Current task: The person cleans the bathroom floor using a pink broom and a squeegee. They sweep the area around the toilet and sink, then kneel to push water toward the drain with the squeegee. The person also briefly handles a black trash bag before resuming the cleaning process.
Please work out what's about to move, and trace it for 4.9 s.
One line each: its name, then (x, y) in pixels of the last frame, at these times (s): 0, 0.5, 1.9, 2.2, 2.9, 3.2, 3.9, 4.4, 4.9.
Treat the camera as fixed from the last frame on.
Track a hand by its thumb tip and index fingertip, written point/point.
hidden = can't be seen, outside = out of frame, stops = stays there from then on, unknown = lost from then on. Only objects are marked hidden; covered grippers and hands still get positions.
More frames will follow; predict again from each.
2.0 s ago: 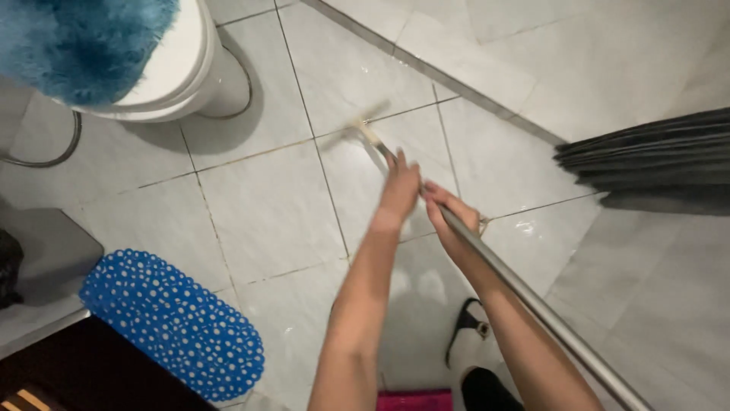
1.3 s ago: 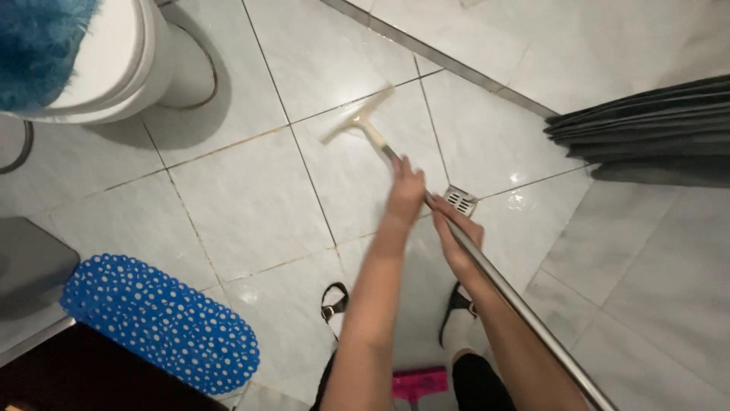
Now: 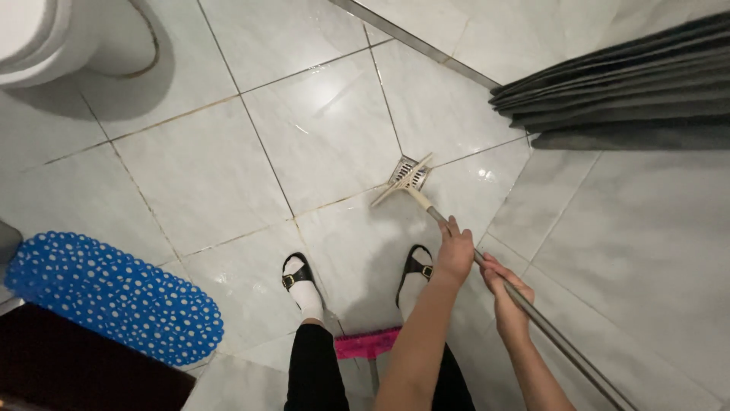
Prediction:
long-handled floor squeegee: (493, 273) (352, 209) (421, 249) (510, 236) (290, 232) (376, 227) (172, 253) (76, 270) outside
left hand: (463, 246)/(462, 236) (324, 185)/(322, 188) (378, 227)/(370, 217) (478, 218)/(467, 208) (275, 204)/(269, 203) (358, 208)/(355, 199) (189, 216)/(175, 218) (112, 209)/(114, 219) outside
right hand: (489, 274)/(483, 267) (321, 205)/(317, 198) (393, 257)/(391, 250) (489, 243)/(487, 235) (235, 241)/(226, 239) (341, 239)/(338, 232) (76, 265)/(86, 257) outside outside

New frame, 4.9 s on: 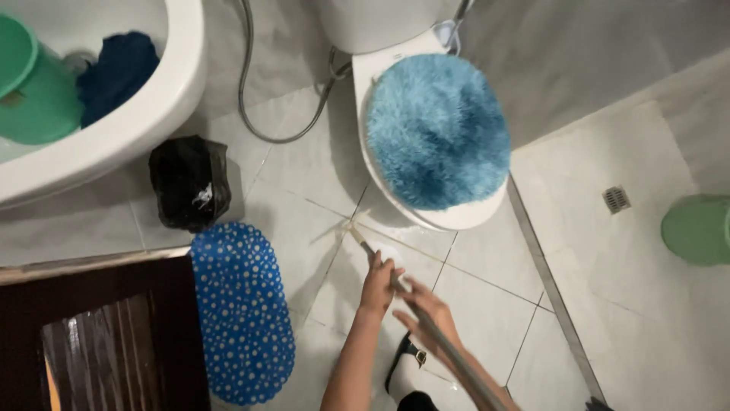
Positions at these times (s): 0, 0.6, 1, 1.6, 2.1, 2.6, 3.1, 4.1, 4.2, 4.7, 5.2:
long-handled floor squeegee: (420, 313) (351, 218) (345, 191) (368, 291) (324, 236) (421, 301) (380, 264) (477, 302) (477, 302) (509, 371) (488, 308)
left hand: (395, 276)/(396, 272) (358, 199)/(353, 194) (349, 173)/(342, 173) (366, 272)/(368, 269) (314, 205)/(301, 198) (411, 285)/(412, 272) (370, 238)/(366, 234) (433, 267)/(436, 257) (441, 272)/(441, 265) (477, 328)/(477, 325) (468, 267)/(472, 264)
right hand: (396, 317)/(398, 297) (334, 198)/(331, 190) (331, 164)/(326, 159) (353, 267)/(353, 263) (311, 212)/(301, 207) (406, 275)/(401, 270) (372, 247)/(369, 242) (473, 293)/(472, 291) (481, 293)/(473, 302) (522, 370)/(514, 385) (493, 313)/(485, 315)

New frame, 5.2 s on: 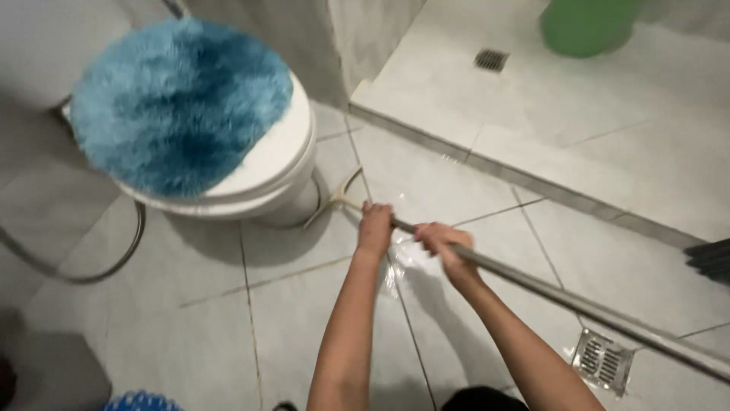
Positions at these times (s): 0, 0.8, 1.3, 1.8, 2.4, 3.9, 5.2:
long-handled floor squeegee: (439, 242) (458, 224) (406, 199) (516, 285) (470, 258) (727, 379) outside
left hand: (391, 223)/(391, 215) (405, 195)/(414, 185) (375, 169)/(374, 169) (453, 246)/(455, 240) (413, 238)/(414, 239) (619, 354)/(613, 350) outside
right hand: (425, 234)/(419, 248) (450, 205)/(441, 223) (394, 169)/(385, 190) (514, 266)/(499, 275) (461, 239)/(451, 257) outside outside

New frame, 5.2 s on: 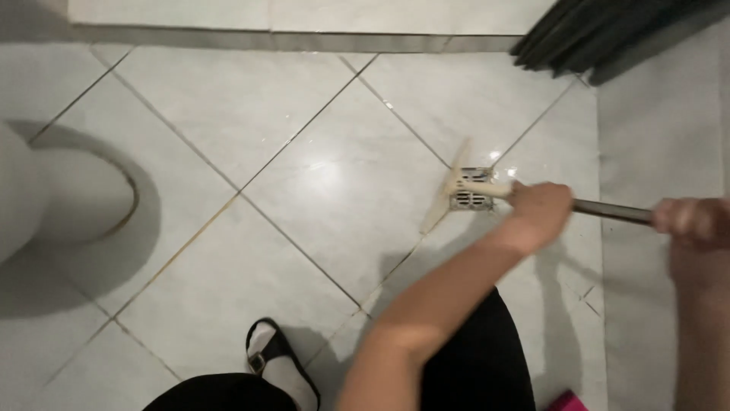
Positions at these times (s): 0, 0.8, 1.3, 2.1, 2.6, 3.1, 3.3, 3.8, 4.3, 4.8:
long-handled floor squeegee: (656, 217) (404, 129) (334, 150) (569, 241) (479, 130) (469, 148) (522, 222) (529, 189) (622, 281) (457, 159)
left hand: (550, 211)/(549, 213) (338, 100)/(342, 96) (276, 132)/(276, 128) (493, 200)/(490, 182) (443, 109)/(442, 112) (439, 121)/(441, 125) (497, 202)/(494, 206) (491, 164)/(488, 169) (571, 256)/(564, 261) (414, 148)/(419, 155)
right hand: (729, 222)/(700, 236) (392, 98)/(393, 139) (309, 123)/(324, 161) (590, 233)/(564, 247) (457, 117)/(463, 125) (465, 118)/(447, 125) (530, 210)/(538, 184) (541, 164)/(524, 171) (645, 264)/(638, 297) (436, 144)/(432, 166)

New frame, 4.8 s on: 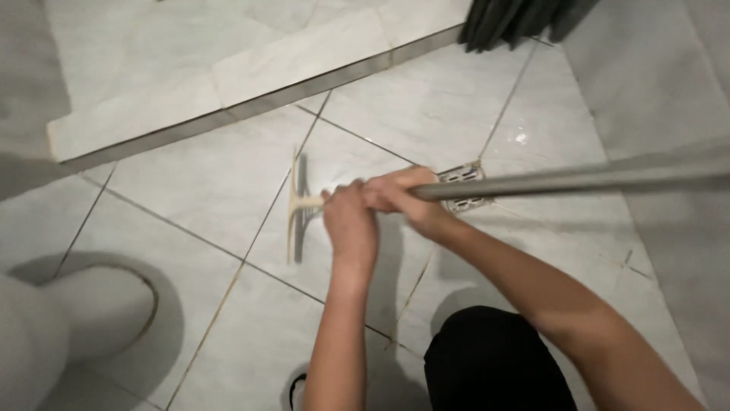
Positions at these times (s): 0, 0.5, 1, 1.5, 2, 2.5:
long-handled floor squeegee: (405, 193) (603, 230) (552, 159) (562, 229) (625, 191) (464, 87)
left hand: (361, 194)/(371, 196) (560, 213)/(566, 230) (510, 143)/(515, 142) (529, 211)/(522, 218) (566, 168)/(563, 175) (480, 126)/(438, 142)
right hand: (372, 191)/(379, 212) (603, 216)/(613, 252) (564, 128)/(541, 157) (560, 202)/(558, 235) (630, 166)/(627, 188) (525, 211)/(530, 205)

